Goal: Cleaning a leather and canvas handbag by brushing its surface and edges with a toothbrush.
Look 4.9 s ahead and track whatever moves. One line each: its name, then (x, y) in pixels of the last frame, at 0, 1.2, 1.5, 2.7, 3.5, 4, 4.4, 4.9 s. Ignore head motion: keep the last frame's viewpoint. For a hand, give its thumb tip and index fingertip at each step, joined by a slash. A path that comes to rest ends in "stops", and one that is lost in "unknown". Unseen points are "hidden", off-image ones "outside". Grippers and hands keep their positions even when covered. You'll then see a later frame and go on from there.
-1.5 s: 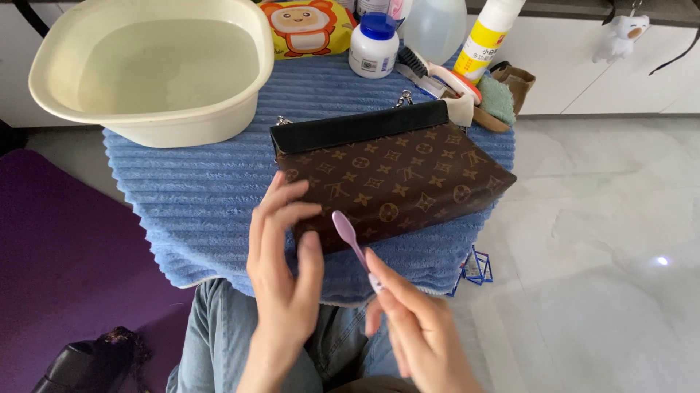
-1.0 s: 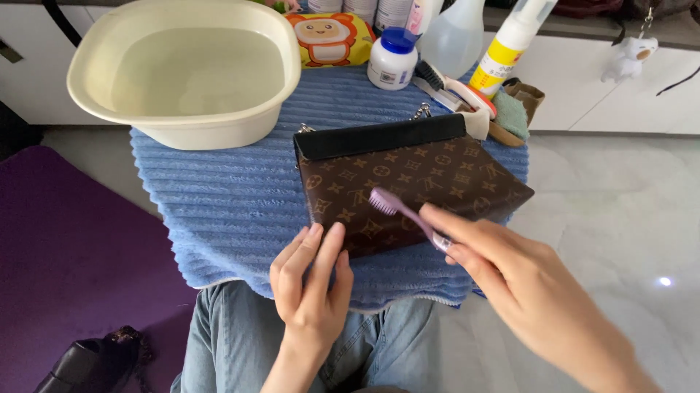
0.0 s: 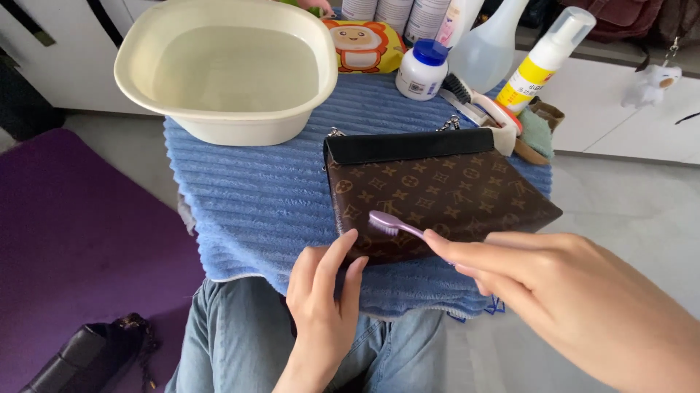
purple and white toothbrush: (429, 238) (418, 239) (437, 245) (441, 235) (451, 241) (486, 249) (495, 253) (468, 242)
right hand: (490, 285)/(433, 241) (468, 284)/(421, 237) (485, 288)/(442, 247) (480, 274)/(443, 237) (494, 287)/(451, 245) (538, 293)/(485, 255) (549, 299)/(497, 260) (505, 287)/(467, 239)

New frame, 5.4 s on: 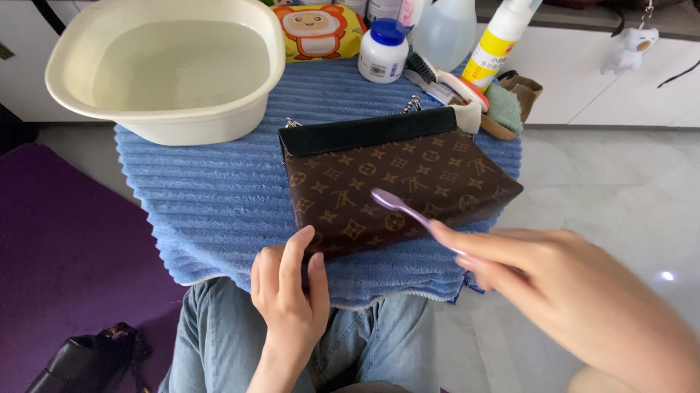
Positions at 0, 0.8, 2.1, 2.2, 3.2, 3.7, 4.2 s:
purple and white toothbrush: (433, 227) (461, 228) (475, 219) (467, 214) (491, 216) (519, 219) (539, 219)
right hand: (478, 269)/(431, 228) (508, 269)/(468, 231) (517, 259)/(482, 217) (505, 252)/(475, 219) (534, 259)/(505, 219) (563, 259)/(536, 224) (575, 261)/(560, 230)

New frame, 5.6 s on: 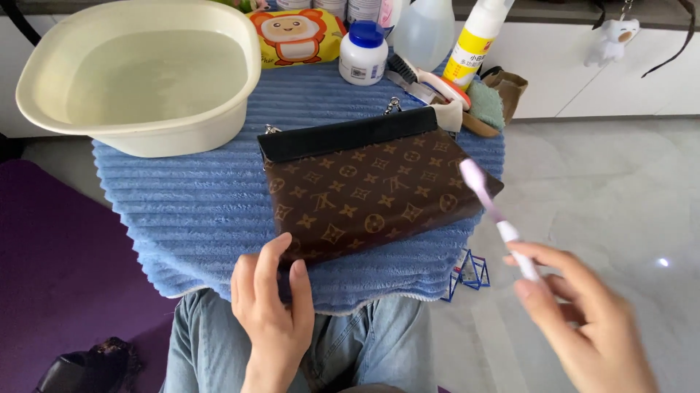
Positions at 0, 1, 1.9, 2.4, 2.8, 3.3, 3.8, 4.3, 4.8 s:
purple and white toothbrush: (503, 225) (413, 267) (401, 271) (437, 255) (440, 248) (437, 241) (455, 251) (474, 244) (488, 238)
left hand: (297, 262)/(284, 236) (304, 218)/(290, 197) (303, 220)/(309, 193) (301, 219)/(310, 194) (300, 218)/(308, 197) (300, 219)/(308, 204) stops
right hand: (521, 296)/(515, 253) (423, 317)/(422, 279) (410, 326)/(412, 286) (439, 308)/(446, 267) (443, 300)/(449, 261) (443, 300)/(446, 258) (458, 309)/(463, 265) (478, 299)/(487, 261) (487, 293)/(494, 258)

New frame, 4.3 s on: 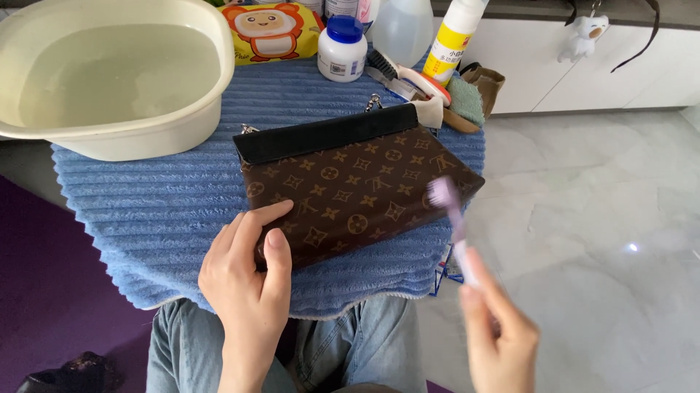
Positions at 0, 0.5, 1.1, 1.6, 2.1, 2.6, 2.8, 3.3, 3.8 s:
brown monogram handbag: (351, 181) (352, 181) (356, 182) (374, 176) stops
purple and white toothbrush: (460, 245) (474, 238) (474, 243) (395, 247) (414, 218) (381, 231) (399, 222) (402, 215) (377, 231)
left hand: (278, 228)/(287, 210) (279, 225)/(288, 210) (298, 241)/(253, 227) (300, 200)/(300, 177) (271, 174)/(290, 155) (262, 173)/(283, 159) (256, 173)/(277, 160) (256, 179)/(282, 163) (257, 176)/(283, 163)
right hand: (466, 300)/(474, 261) (474, 293)/(480, 258) (465, 278)/(480, 251) (407, 283)/(403, 265) (420, 263)/(422, 241) (394, 280)/(393, 273) (411, 266)/(412, 259) (409, 265)/(412, 248) (391, 277)/(389, 253)

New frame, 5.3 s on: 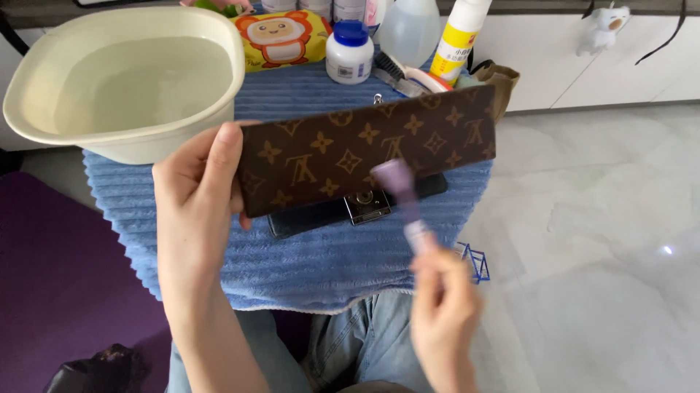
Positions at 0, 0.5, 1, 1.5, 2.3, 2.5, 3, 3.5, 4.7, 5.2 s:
purple and white toothbrush: (413, 226) (440, 218) (459, 205) (393, 218) (434, 199) (460, 182) (490, 165) (487, 208) (495, 210) (504, 201)
left hand: (230, 125)/(261, 125) (231, 120)/(250, 164) (225, 115)/(248, 157) (225, 120)/(251, 163) (225, 122)/(256, 151) (229, 125)/(260, 142) (228, 125)/(260, 155) (224, 128)/(255, 133) (225, 125)/(256, 135) (221, 125)/(252, 149)
right hand: (424, 265)/(426, 253) (440, 260)/(445, 239) (453, 248)/(456, 239) (405, 260)/(405, 237) (435, 247)/(436, 241) (464, 229)/(464, 224) (492, 216)/(494, 197) (478, 248)/(487, 230) (485, 247)/(494, 232) (497, 239)/(505, 217)

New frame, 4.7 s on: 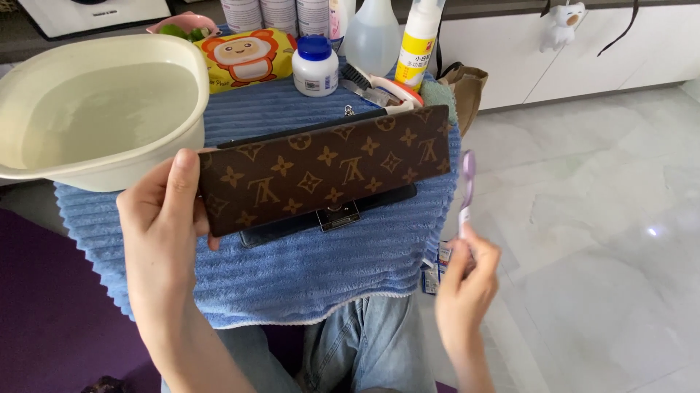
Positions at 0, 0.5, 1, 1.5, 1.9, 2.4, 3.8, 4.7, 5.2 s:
brown monogram handbag: (326, 172) (324, 174) (323, 177) (324, 175) (325, 177) (325, 178) (331, 178) (327, 187) (319, 188)
purple and white toothbrush: (465, 210) (470, 200) (422, 234) (464, 217) (452, 217) (474, 203) (470, 193) (442, 221) (433, 229)
left hand: (186, 149)/(221, 156) (183, 149)/(218, 170) (179, 150)/(216, 179) (181, 149)/(213, 189) (183, 154)/(217, 182) (185, 156)/(220, 183) (200, 169)/(230, 170) (252, 236)/(221, 214) (250, 237)/(226, 216)
right hand: (459, 246)/(465, 231) (467, 237)/(472, 216) (431, 262)/(430, 257) (460, 254)/(465, 234) (454, 253)/(458, 235) (471, 245)/(475, 222) (470, 235)/(475, 215) (459, 261)/(455, 242) (448, 273)/(448, 252)

